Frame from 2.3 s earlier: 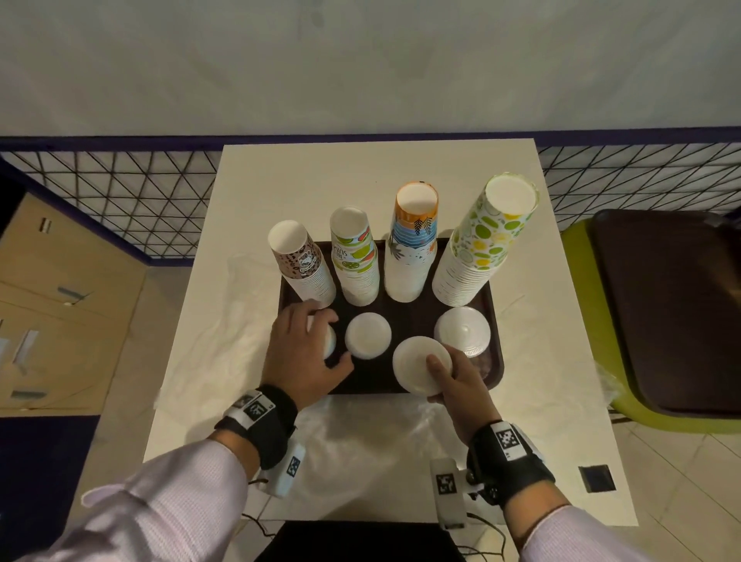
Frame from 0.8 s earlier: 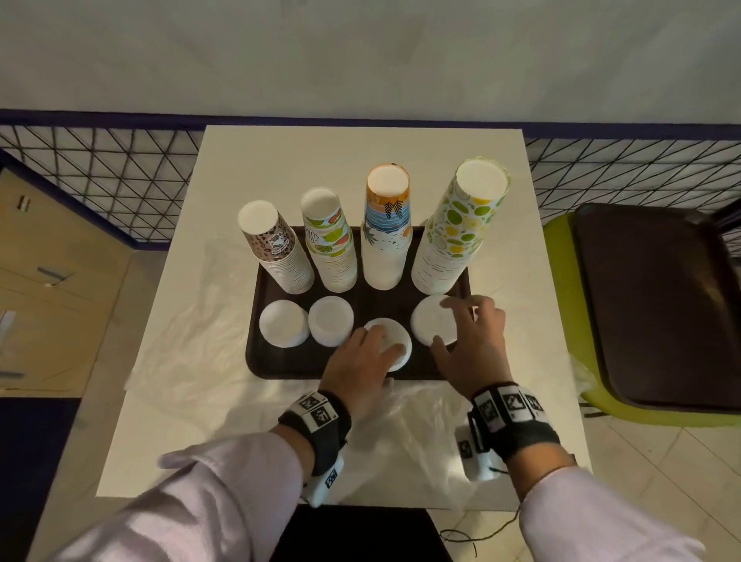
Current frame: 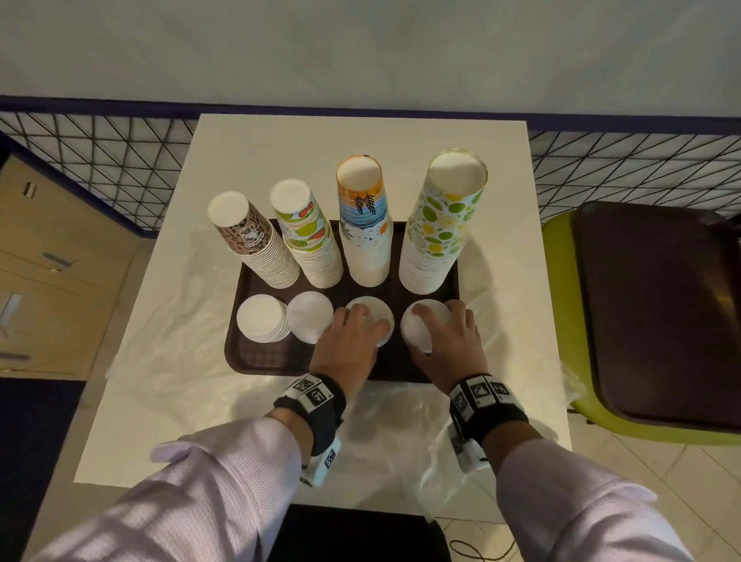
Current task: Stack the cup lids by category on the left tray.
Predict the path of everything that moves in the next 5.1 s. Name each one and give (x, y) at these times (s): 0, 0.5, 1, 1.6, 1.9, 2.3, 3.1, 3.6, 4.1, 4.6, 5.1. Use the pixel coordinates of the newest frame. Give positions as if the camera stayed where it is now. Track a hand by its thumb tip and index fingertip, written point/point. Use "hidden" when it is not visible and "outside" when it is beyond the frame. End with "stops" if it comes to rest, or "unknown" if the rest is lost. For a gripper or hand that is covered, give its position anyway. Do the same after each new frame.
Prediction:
left hand: (375, 350)/(386, 322) (376, 356)/(377, 325) (272, 344)/(256, 299) (271, 346)/(263, 303) (275, 350)/(261, 289) (273, 347)/(263, 300) (271, 351)/(259, 288) (275, 343)/(258, 283) (266, 259)/(235, 202) (259, 260)/(240, 214) (261, 265)/(234, 212)
right hand: (410, 350)/(418, 310) (409, 356)/(420, 307) (318, 352)/(322, 312) (305, 343)/(304, 308) (300, 347)/(304, 313) (305, 346)/(307, 317) (297, 337)/(308, 309) (298, 325)/(304, 298) (260, 225)/(256, 166) (274, 223)/(276, 204) (270, 216)/(272, 195)

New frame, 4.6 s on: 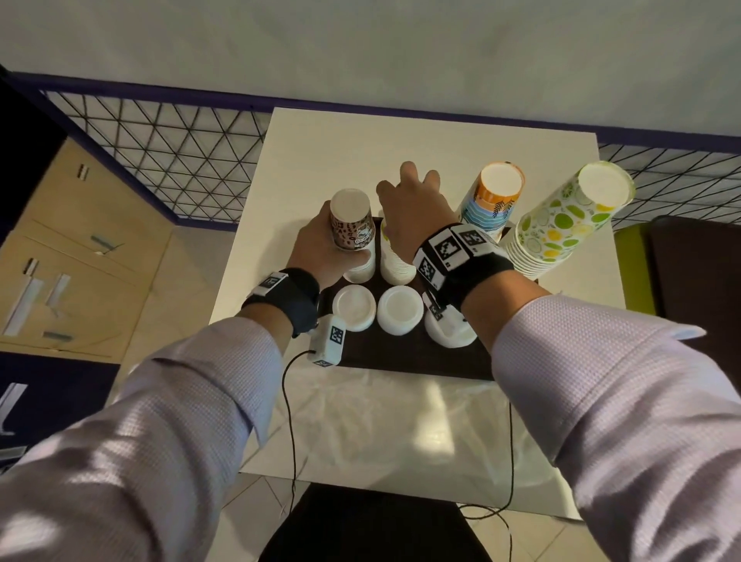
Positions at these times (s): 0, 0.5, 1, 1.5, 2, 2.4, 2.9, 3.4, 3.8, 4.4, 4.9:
left hand: (366, 255)/(348, 210) (369, 261)/(343, 208) (427, 208)/(418, 149) (419, 228)/(428, 180) (426, 235)/(428, 172) (519, 226)/(517, 133) (504, 227)/(524, 170) (503, 234)/(526, 169) (536, 304)/(533, 287) (471, 349)/(471, 312) (477, 352)/(471, 314)
right hand: (390, 221)/(393, 203) (391, 214)/(392, 194) (501, 170)/(502, 121) (469, 211)/(473, 186) (457, 197)/(475, 161) (691, 125)/(703, 68) (560, 223)/(592, 158) (555, 229)/(605, 158) (652, 281)/(667, 255) (512, 320)/(527, 303) (516, 323)/(532, 303)

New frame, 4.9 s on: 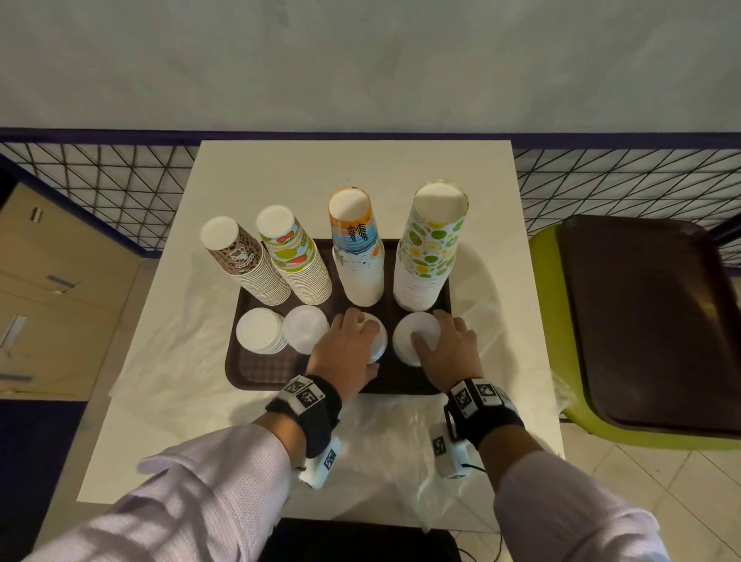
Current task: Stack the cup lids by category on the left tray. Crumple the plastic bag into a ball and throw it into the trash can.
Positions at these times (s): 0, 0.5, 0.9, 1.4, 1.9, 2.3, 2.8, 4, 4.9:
clear plastic bag: (405, 452) (405, 452) (405, 452) (405, 452) (405, 452) (405, 452) (405, 452) (405, 452) (466, 423)
left hand: (380, 366)/(375, 328) (303, 364)/(299, 323) (309, 356)/(306, 324) (310, 367)/(306, 329) (261, 366)/(257, 322) (264, 358)/(262, 323) (261, 365)/(256, 318) (402, 400)/(402, 379) (456, 445)/(481, 442)
right hand: (416, 334)/(437, 312) (356, 376)/(358, 344) (359, 377)/(359, 344) (356, 373)/(356, 342) (303, 361)/(298, 330) (300, 352)/(296, 329) (300, 363)/(296, 331) (502, 405)/(502, 413) (482, 468)/(478, 422)

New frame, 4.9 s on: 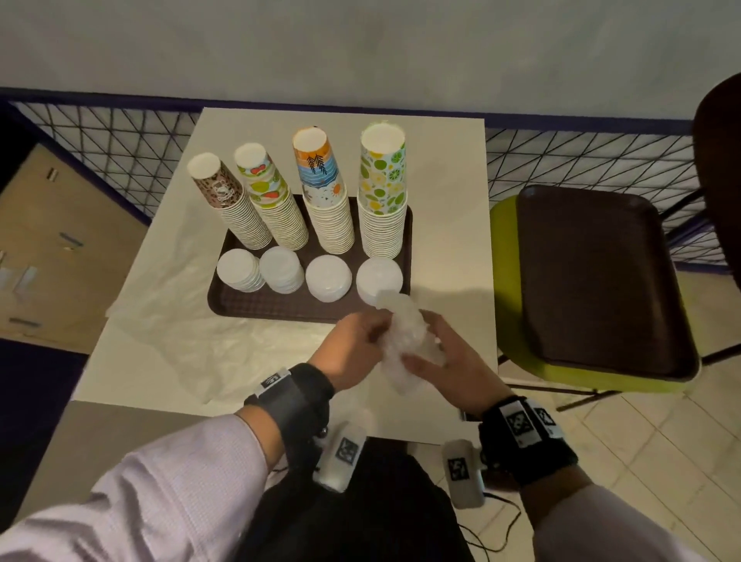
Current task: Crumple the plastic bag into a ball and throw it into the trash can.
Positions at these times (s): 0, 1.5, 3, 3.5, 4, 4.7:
clear plastic bag: (403, 337) (299, 311) (313, 351) (257, 348) (254, 353) (255, 354)
clear plastic bag: (174, 307) (174, 307) (174, 307) (206, 313) (197, 307) (185, 313)
left hand: (387, 346)/(405, 341) (271, 307)/(270, 298) (211, 341)/(187, 311) (173, 341)/(174, 340) (156, 335)/(149, 336) (120, 314)/(127, 313)
right hand: (399, 353)/(402, 322) (351, 309)/(358, 298) (326, 354)/(338, 334) (272, 337)/(287, 323) (279, 339)/(286, 311) (278, 337)/(287, 311)

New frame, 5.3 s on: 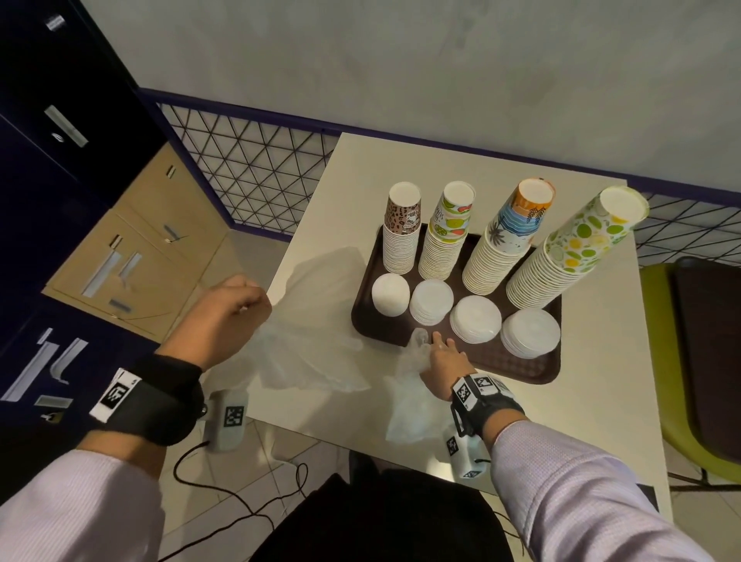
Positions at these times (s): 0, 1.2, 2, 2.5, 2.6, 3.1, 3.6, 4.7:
clear plastic bag: (412, 386) (542, 322) (683, 363) outside outside (733, 387) (712, 408) outside
clear plastic bag: (307, 330) (509, 376) outside outside outside outside outside outside
left hand: (263, 310)/(272, 323) (512, 348)/(528, 312) (670, 366)/(691, 334) outside/(734, 378) outside/(720, 376) (703, 418)/(712, 388) (699, 437)/(700, 404) outside
right hand: (426, 368)/(424, 342) (498, 332)/(513, 341) (639, 438)/(685, 344) (709, 388)/(732, 389) (714, 384)/(725, 375) (721, 410)/(709, 364) (697, 429)/(702, 389) outside

